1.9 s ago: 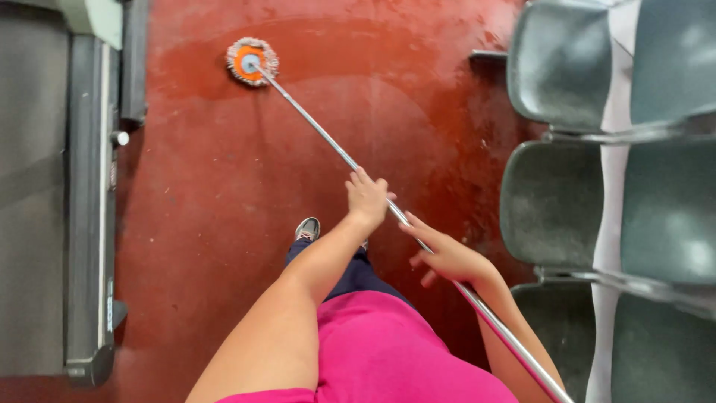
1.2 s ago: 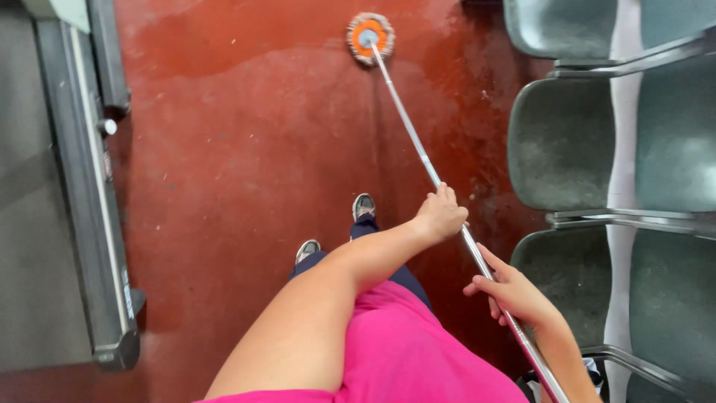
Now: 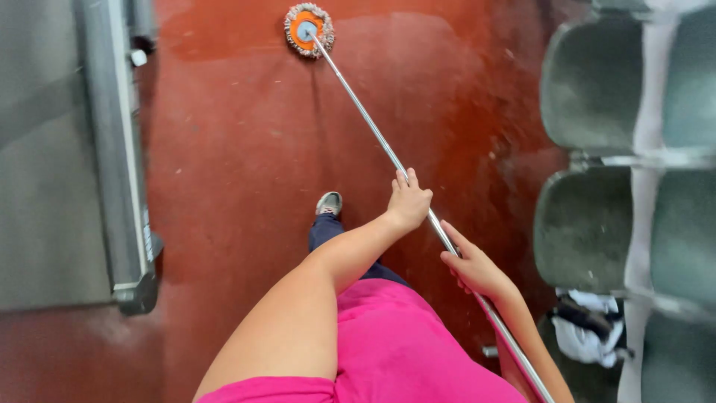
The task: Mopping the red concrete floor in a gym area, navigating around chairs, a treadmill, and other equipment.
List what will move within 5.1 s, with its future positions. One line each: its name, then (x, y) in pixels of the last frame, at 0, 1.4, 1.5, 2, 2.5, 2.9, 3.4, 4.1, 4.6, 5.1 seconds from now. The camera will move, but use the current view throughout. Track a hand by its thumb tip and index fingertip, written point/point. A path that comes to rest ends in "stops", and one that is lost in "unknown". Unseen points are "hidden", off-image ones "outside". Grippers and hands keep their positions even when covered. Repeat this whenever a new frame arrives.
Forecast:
mop with silver handle and round orange head: (394, 159) (268, 219) (277, 212) (461, 181) (478, 199) (327, 219) (252, 214) (417, 154) (392, 164) (237, 220)
left hand: (423, 200)/(421, 197) (322, 224)/(312, 224) (329, 217)/(321, 218) (486, 222)/(480, 219) (502, 244)/(499, 241) (382, 236)/(373, 232) (305, 212)/(299, 213) (468, 188)/(455, 190) (436, 186)/(425, 193) (306, 210)/(298, 219)
right hand: (446, 256)/(443, 228) (351, 261)/(335, 238) (360, 257)/(342, 233) (522, 283)/(515, 258) (537, 314)/(530, 278) (418, 289)/(399, 260) (327, 258)/(313, 237) (532, 225)/(518, 200) (614, 297)/(563, 297) (429, 309)/(414, 312)

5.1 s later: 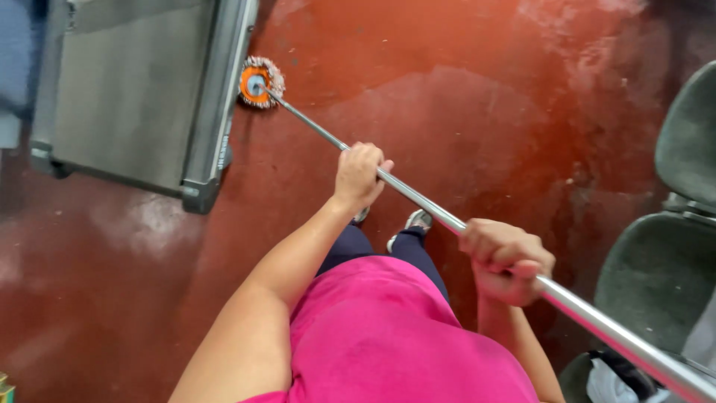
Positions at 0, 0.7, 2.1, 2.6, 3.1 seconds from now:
mop with silver handle and round orange head: (339, 144) (517, 190) (392, 182) (549, 241) (360, 220)
left hand: (388, 166)/(378, 172) (505, 246)/(519, 244) (433, 204)/(422, 206) (599, 303)/(595, 295) (408, 234)/(421, 226)
right hand: (536, 268)/(500, 277) outside (636, 352)/(581, 338) unknown

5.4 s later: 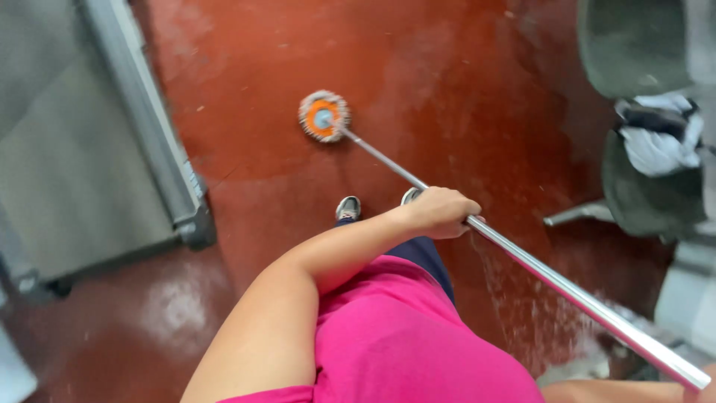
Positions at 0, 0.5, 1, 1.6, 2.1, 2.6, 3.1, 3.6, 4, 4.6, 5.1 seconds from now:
mop with silver handle and round orange head: (416, 182) (470, 106) (493, 209) (536, 234) (511, 131) (536, 176) (571, 259) (590, 177) (572, 137) (579, 228) outside
left hand: (465, 225)/(464, 221) (457, 152)/(470, 123) (523, 275)/(533, 259) (557, 304)/(530, 295) (475, 139)/(492, 117) (500, 175)/(508, 161) (567, 318)/(545, 312) (554, 218)/(538, 221) (546, 140)/(535, 140) (550, 224)/(538, 221) outside

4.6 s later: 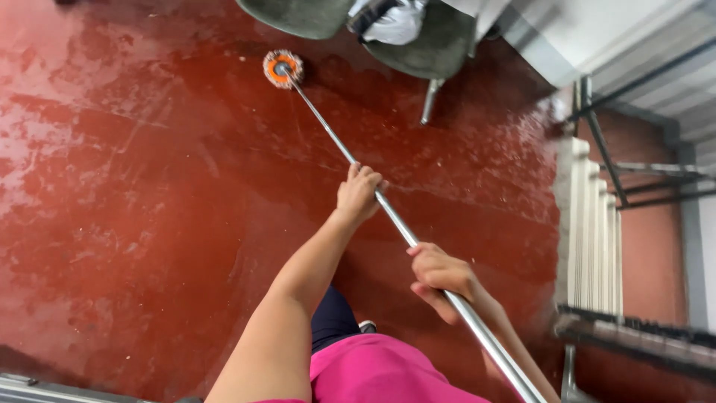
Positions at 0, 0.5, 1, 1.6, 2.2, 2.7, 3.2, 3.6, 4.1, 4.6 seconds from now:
mop with silver handle and round orange head: (380, 198) (576, 333) (564, 353) outside outside outside outside outside (624, 319) (514, 277)
left hand: (384, 185)/(377, 191) (573, 352)/(558, 353) (533, 322)/(525, 315) outside outside outside outside outside (638, 336)/(642, 335) (467, 328)/(446, 308)
right hand: (413, 285)/(435, 297) outside outside outside outside outside outside outside outside (536, 288)/(540, 295)

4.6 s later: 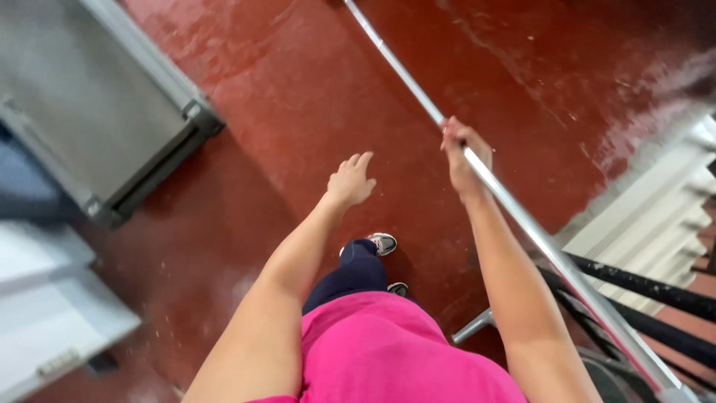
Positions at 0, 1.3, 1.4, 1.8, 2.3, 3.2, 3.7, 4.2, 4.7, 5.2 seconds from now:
mop with silver handle and round orange head: (432, 110) (444, 223) (451, 266) (452, 370) (384, 214) (353, 268) (321, 245) (318, 339) (339, 256) (385, 246)
left hand: (374, 180)/(369, 153) (423, 222)/(428, 182) (432, 232)/(439, 194) outside (442, 226)/(435, 227) (426, 265)/(422, 273) (384, 229)/(379, 235) (423, 310)/(405, 321) (368, 214)/(354, 218) (464, 261)/(438, 251)
right hand: (445, 134)/(447, 151) (503, 310)/(502, 320) (487, 308)/(490, 317) outside (452, 336)/(453, 346) outside (407, 339)/(402, 351) outside (367, 357)/(375, 354) outside

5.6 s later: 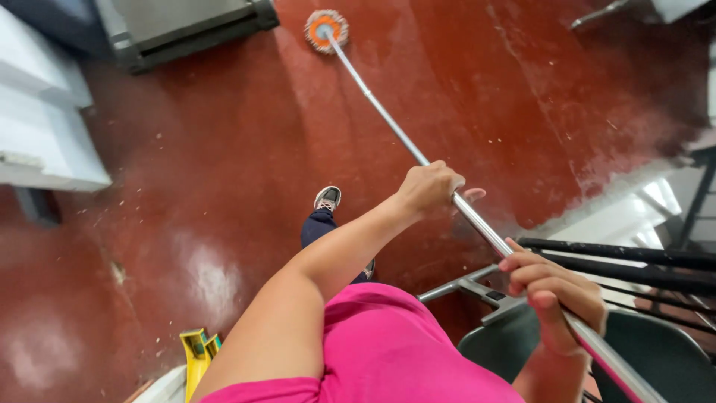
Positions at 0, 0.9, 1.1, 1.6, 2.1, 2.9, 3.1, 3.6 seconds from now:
mop with silver handle and round orange head: (420, 158) (367, 194) (431, 220) (466, 201) (424, 247) (581, 330) (582, 334) (476, 213)
left hand: (479, 194)/(445, 200) (438, 212)/(413, 219) (506, 257)/(474, 255) (526, 246)/(494, 248) (487, 273)/(468, 280) (596, 375)/(576, 365) (602, 392)/(595, 389) (466, 209)/(475, 184)
right hand: (535, 292)/(523, 305) (518, 308)/(494, 314) (623, 398)/outside (582, 370)/(582, 383) outside outside outside (504, 282)/(495, 288)

